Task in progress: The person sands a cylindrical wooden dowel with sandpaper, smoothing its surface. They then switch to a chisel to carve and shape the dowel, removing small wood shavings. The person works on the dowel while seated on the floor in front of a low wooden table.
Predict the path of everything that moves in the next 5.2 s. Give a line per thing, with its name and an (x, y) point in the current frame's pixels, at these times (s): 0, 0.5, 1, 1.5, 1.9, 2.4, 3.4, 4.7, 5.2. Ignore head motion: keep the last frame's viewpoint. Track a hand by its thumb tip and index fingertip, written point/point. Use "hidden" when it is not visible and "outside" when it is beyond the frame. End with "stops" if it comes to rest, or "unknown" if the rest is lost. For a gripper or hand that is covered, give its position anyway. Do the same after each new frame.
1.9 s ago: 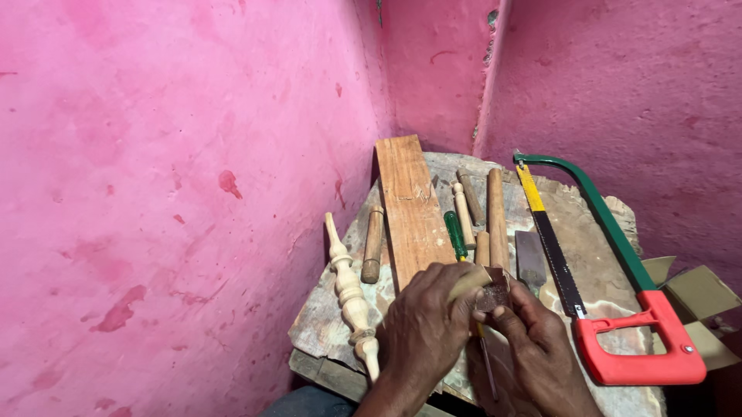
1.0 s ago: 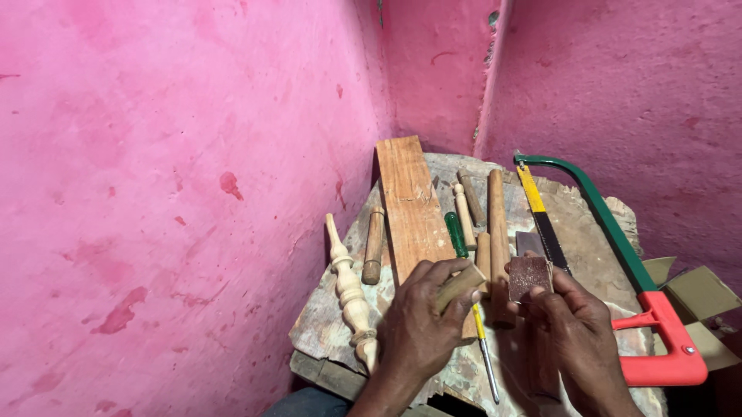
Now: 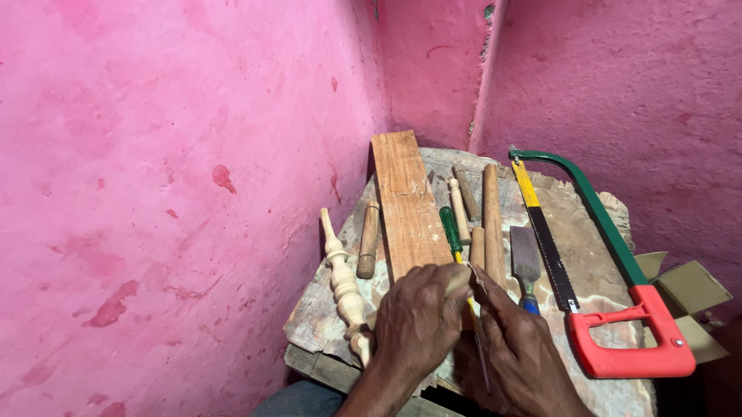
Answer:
short wooden dowel with a grooved end: (457, 285) (459, 286) (463, 292) (464, 293) (461, 293) (409, 299) (471, 271) (444, 332) (417, 384)
small reddish-brown sandpaper piece: (474, 276) (476, 278) (478, 278) (478, 276) (480, 278) (556, 272) hidden (518, 298) (518, 298)
left hand: (466, 287)/(458, 270) (469, 293)/(465, 275) (471, 300)/(471, 282) (476, 299)/(472, 285) (476, 296)/(471, 280) (404, 248)/(409, 248) (446, 282)/(440, 282) (435, 316)/(454, 334) (403, 388)/(429, 393)
right hand: (485, 310)/(478, 265) (486, 313)/(480, 268) (486, 311)/(481, 264) (488, 310)/(482, 266) (492, 315)/(482, 264) (562, 265)/(559, 288) (526, 272)/(515, 251) (480, 375)/(451, 332) (526, 359)/(552, 326)

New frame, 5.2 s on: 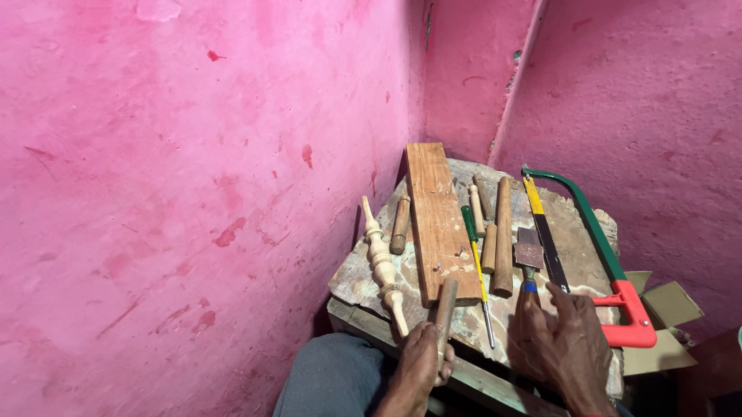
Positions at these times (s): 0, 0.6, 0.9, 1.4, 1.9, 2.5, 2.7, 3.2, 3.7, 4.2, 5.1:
short wooden dowel with a grooved end: (444, 322) (461, 292) (460, 290) (464, 292) (466, 293) (463, 269) (464, 268) (466, 269) (467, 269) (482, 306) hidden
wide chisel with wooden handle and blue collar: (530, 281) (529, 269) (538, 280) (535, 277) (547, 266) (487, 360) (487, 362) (495, 352) (489, 352) (532, 353) hidden
left hand: (434, 322)/(451, 331) (451, 304)/(471, 314) (453, 298)/(468, 310) (457, 305)/(472, 316) (462, 305)/(475, 321) (463, 308)/(474, 320) (462, 308)/(471, 321) (461, 306)/(468, 319) (462, 302)/(464, 313) (479, 328)/(486, 338) (562, 333)/(557, 281)
right hand: (529, 307)/(550, 288) (515, 300)/(535, 307) (529, 310)/(543, 316) (548, 301)/(531, 302) (571, 299)/(547, 288) (493, 409)/(510, 383) (487, 414)/(501, 386) (501, 394)/(511, 368) (498, 396)/(509, 365) (500, 386)/(512, 389) (568, 263)/(574, 259)

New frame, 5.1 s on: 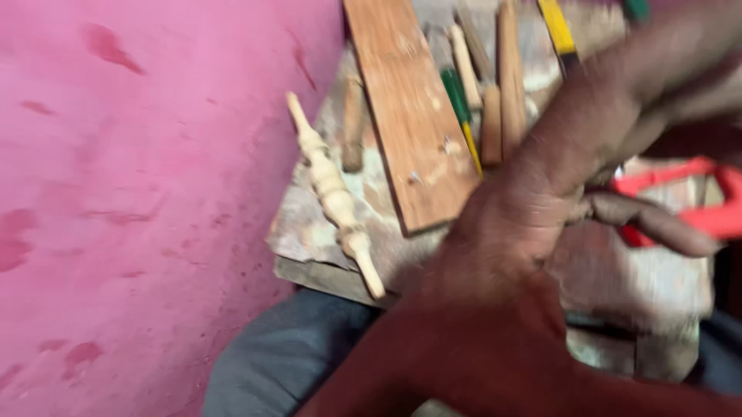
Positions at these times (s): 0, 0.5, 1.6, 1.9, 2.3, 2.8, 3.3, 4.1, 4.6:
short wooden dowel with a grooved end: hidden hidden hidden hidden hidden (497, 214) (430, 200) (431, 214) (429, 192)
wide chisel with wooden handle and blue collar: hidden hidden hidden hidden hidden (551, 191) (497, 254) (495, 306) (477, 317)
left hand: (642, 332)/(617, 208) (570, 274)/(557, 183) (539, 270)/(534, 191) (528, 260)/(523, 192) (534, 193)/(529, 143) (509, 284)/(519, 292) (438, 235)/(456, 255) (420, 229)/(454, 262) (425, 227)/(448, 261)
right hand: (609, 137)/(619, 128) (570, 144)/(579, 140) (554, 149)/(565, 148) (552, 156)/(563, 157) (573, 149)/(584, 154) (497, 247)/(509, 237) (493, 326)/(507, 280) (503, 380)/(519, 314) (482, 379)/(503, 327)

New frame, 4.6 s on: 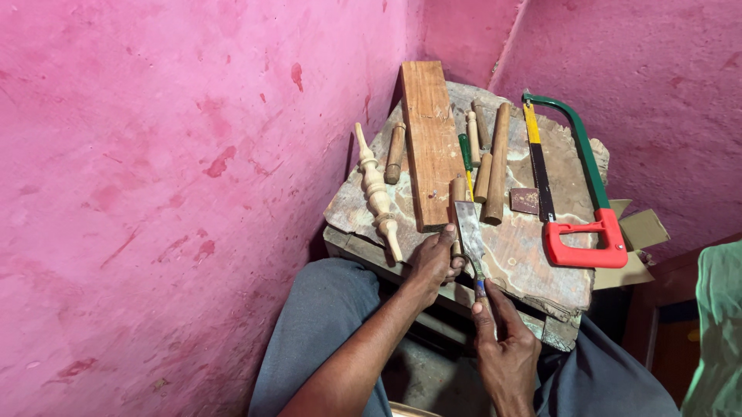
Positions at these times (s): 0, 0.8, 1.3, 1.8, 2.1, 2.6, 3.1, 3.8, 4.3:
short wooden dowel with a grooved end: (458, 205) (451, 200) (454, 200) (454, 190) (456, 221) (450, 202) (450, 202) (456, 195) (444, 207)
wide chisel with wooden handle and blue collar: (478, 276) (471, 285) (472, 283) (469, 266) (476, 260) (472, 272) (473, 283) (473, 273) (471, 291)
left hand: (451, 225)/(460, 249) (441, 220)/(457, 238) (443, 217)/(460, 239) (440, 219)/(454, 240) (447, 226)/(459, 244) (442, 221)/(454, 240) (441, 219)/(456, 237) (441, 222)/(452, 245) (439, 241)/(456, 257)
right hand: (477, 307)/(490, 285) (473, 319)/(484, 297) (475, 313)/(486, 290) (471, 297)/(480, 278) (477, 284)/(487, 265) (473, 302)/(484, 283) (475, 313)/(486, 288) (475, 300)/(486, 279) (470, 311)/(480, 289)

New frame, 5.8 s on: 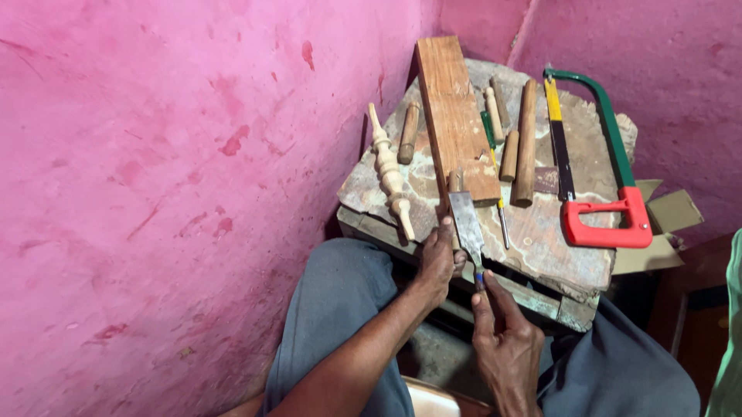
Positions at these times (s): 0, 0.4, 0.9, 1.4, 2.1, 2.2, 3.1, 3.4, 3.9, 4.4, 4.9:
short wooden dowel with a grooved end: (454, 193) (455, 192) (454, 220) (456, 222) (450, 203) (448, 202) (451, 212) (456, 218) (447, 217) (445, 216) (453, 198)
wide chisel with wooden handle and blue collar: (478, 268) (478, 268) (477, 248) (478, 246) (472, 229) (470, 227) (477, 231) (486, 240) (474, 239) (468, 237) (471, 289)
right hand: (480, 302)/(492, 278) (482, 294)/(493, 270) (479, 278)/(490, 257) (480, 281)/(492, 260) (473, 258)/(484, 236) (473, 257)/(485, 236) (480, 260)/(489, 239) (487, 266)/(495, 243) (477, 267)/(486, 244) (469, 267)/(478, 245) (473, 320)/(483, 294)

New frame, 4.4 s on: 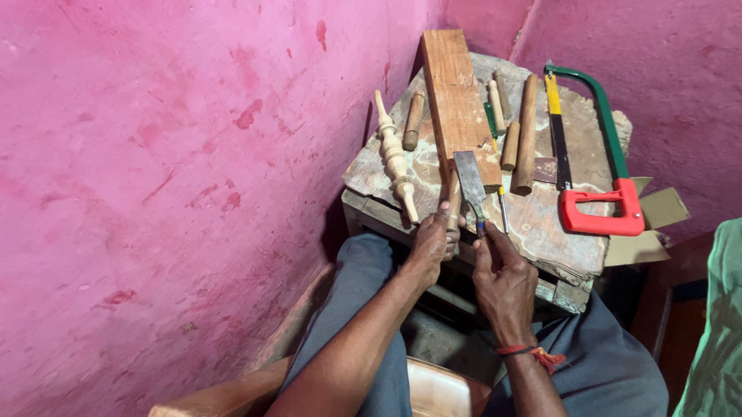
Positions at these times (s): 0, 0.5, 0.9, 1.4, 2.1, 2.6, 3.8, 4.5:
short wooden dowel with a grooved end: (453, 199) (461, 183) (459, 185) (461, 183) (458, 188) (457, 200) (462, 179) (456, 201)
wide chisel with wooden handle and blue collar: (479, 217) (480, 267) (480, 259) (481, 259) (478, 249) (479, 229) (477, 259) (478, 223)
right hand: (479, 245)/(488, 225) (481, 296)/(492, 272) (483, 286)/(493, 264) (481, 286)/(493, 263) (480, 277)/(492, 257) (481, 259)/(492, 239) (477, 289)/(489, 267) (477, 251)/(487, 233)

